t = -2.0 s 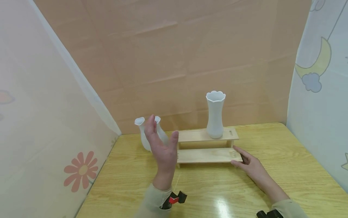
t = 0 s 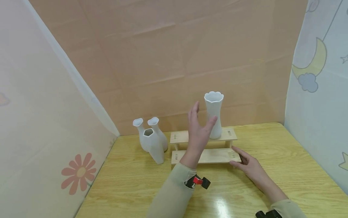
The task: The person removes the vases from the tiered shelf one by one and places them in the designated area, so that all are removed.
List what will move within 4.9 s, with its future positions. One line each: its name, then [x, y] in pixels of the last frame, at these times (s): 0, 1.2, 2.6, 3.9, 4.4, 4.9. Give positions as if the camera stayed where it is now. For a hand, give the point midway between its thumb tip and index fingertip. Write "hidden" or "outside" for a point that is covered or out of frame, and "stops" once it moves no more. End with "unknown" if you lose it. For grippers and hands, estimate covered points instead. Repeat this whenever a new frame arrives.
tall white vase with scalloped rim: [214, 116] [214, 116] [214, 116] [213, 116] [210, 117] [206, 120]

